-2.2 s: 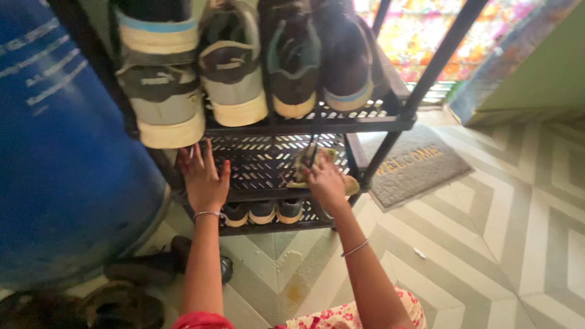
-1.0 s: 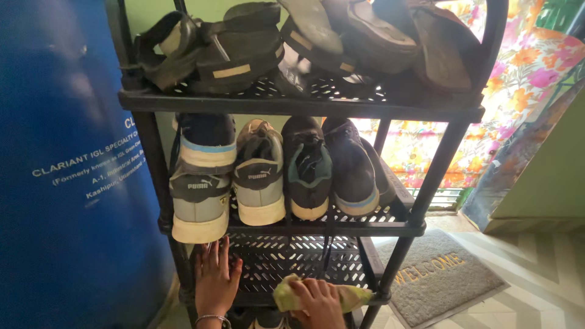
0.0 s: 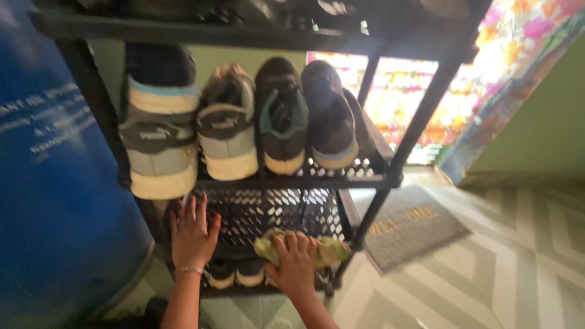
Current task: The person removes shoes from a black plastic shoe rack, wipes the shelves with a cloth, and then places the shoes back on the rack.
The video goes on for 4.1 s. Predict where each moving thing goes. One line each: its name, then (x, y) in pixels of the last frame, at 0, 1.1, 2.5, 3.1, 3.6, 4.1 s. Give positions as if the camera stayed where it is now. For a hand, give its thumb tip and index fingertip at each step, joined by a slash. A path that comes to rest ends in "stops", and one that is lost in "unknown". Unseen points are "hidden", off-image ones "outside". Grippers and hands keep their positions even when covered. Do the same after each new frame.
yellow-green cleaning cloth: (302, 249) (257, 246) (326, 237) (328, 218) (324, 216) (321, 214)
left hand: (218, 212)/(201, 190) (214, 215)/(199, 192) (216, 218)/(202, 197) (221, 221)/(210, 204) stops
right hand: (266, 258)/(275, 233) (223, 263)/(222, 239) (299, 226)/(316, 204) (303, 201)/(316, 183) (309, 190)/(317, 172) (305, 194)/(316, 172)

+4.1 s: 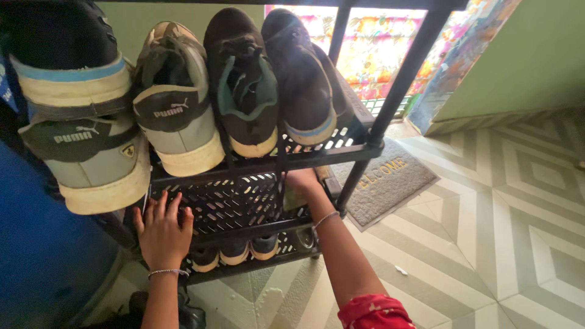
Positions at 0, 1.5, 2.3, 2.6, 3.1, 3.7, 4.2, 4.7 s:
yellow-green cleaning cloth: (300, 187) (226, 211) (169, 227) (171, 211) (178, 194) (160, 197) (165, 197) (160, 222)
left hand: (188, 210)/(177, 194) (270, 215)/(265, 196) (203, 224)/(179, 212) (190, 207)/(187, 190) (194, 185)/(186, 184) (205, 167)/(194, 151) (200, 199)/(174, 177) (194, 220)/(181, 235)
right hand: (281, 168)/(290, 144) (288, 181)/(285, 177) (277, 198)/(278, 192) (275, 200)/(275, 194) (271, 211)/(267, 198) (270, 209)/(266, 190) (271, 209)/(269, 185) (272, 208)/(267, 183)

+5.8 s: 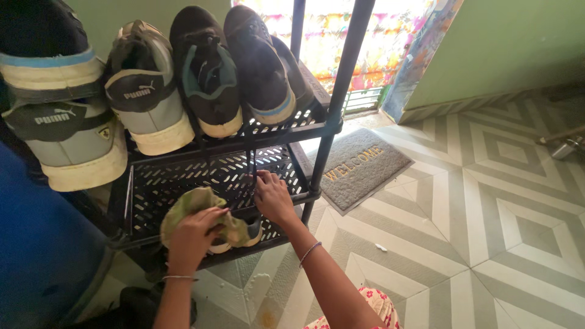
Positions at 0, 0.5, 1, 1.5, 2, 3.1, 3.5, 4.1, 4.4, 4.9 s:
yellow-green cleaning cloth: (201, 217) (149, 230) (186, 219) (228, 209) (227, 210) (295, 175) (293, 174) (290, 172) (290, 177) (277, 199)
left hand: (222, 229)/(226, 209) (172, 241)/(172, 220) (213, 226)/(218, 209) (248, 208)/(247, 190) (197, 205)/(187, 186) (198, 210)/(187, 186) (199, 212)/(188, 187) (192, 210)/(187, 185) stops
right hand: (255, 192)/(253, 176) (254, 192)/(247, 180) (253, 192)/(247, 179) (255, 188)/(255, 177) (214, 204)/(221, 179) (283, 150)/(295, 140) (285, 152)/(284, 136) (296, 157)/(312, 151) (297, 167)/(310, 163) (267, 194)/(287, 178)

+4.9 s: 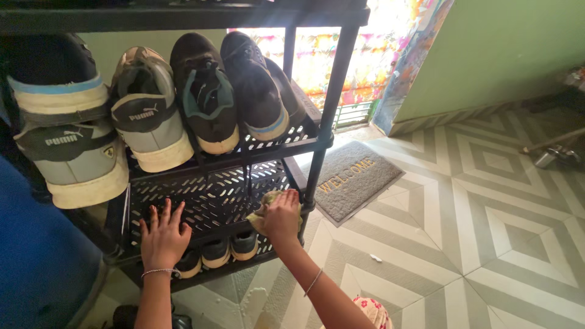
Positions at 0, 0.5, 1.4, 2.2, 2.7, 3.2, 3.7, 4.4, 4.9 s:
yellow-green cleaning cloth: (272, 212) (256, 223) (316, 217) (309, 164) (304, 173) (303, 193) (298, 206) (222, 226) (231, 208)
right hand: (262, 208)/(282, 191) (255, 231)/(250, 211) (319, 211)/(312, 207) (313, 158)/(335, 142) (301, 167)/(319, 155) (298, 188)/(316, 177) (299, 203)/(315, 197) (198, 234)/(204, 216) (216, 215)/(222, 185)

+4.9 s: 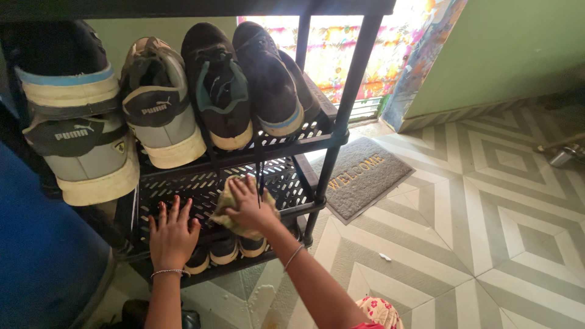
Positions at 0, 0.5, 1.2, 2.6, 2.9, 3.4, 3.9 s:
yellow-green cleaning cloth: (239, 204) (278, 190) (290, 193) (248, 211) (227, 207) (243, 192) (282, 185)
right hand: (225, 211)/(231, 180) (267, 180)/(277, 160) (271, 162)/(276, 143) (224, 213)/(241, 182) (193, 217)/(204, 182) (223, 190)/(223, 181) (256, 172)/(264, 160)

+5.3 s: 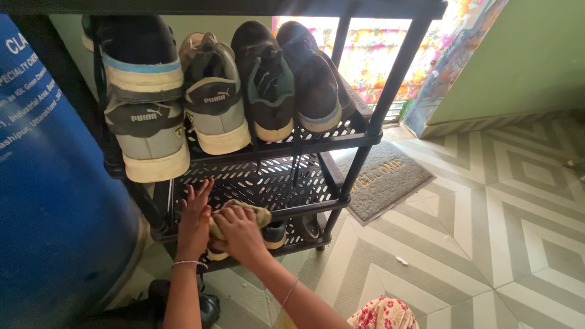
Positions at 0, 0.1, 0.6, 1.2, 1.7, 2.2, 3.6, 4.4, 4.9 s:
yellow-green cleaning cloth: (242, 218) (249, 216) (305, 207) (319, 208) (254, 222) (268, 188) (254, 188) (227, 200) (251, 198)
left hand: (209, 203)/(211, 180) (214, 205)/(213, 180) (226, 211)/(221, 189) (225, 210)/(221, 190) (216, 206)/(213, 182) (229, 212)/(219, 189) (235, 212)/(210, 181) (234, 227)/(205, 193) (259, 230)/(239, 194)
right hand: (211, 240)/(215, 215) (221, 238)/(226, 214) (285, 225)/(286, 202) (289, 221)/(293, 201) (217, 234)/(215, 209) (250, 192)/(253, 164) (210, 180)/(208, 160) (202, 224)/(190, 208) (224, 216)/(214, 202)

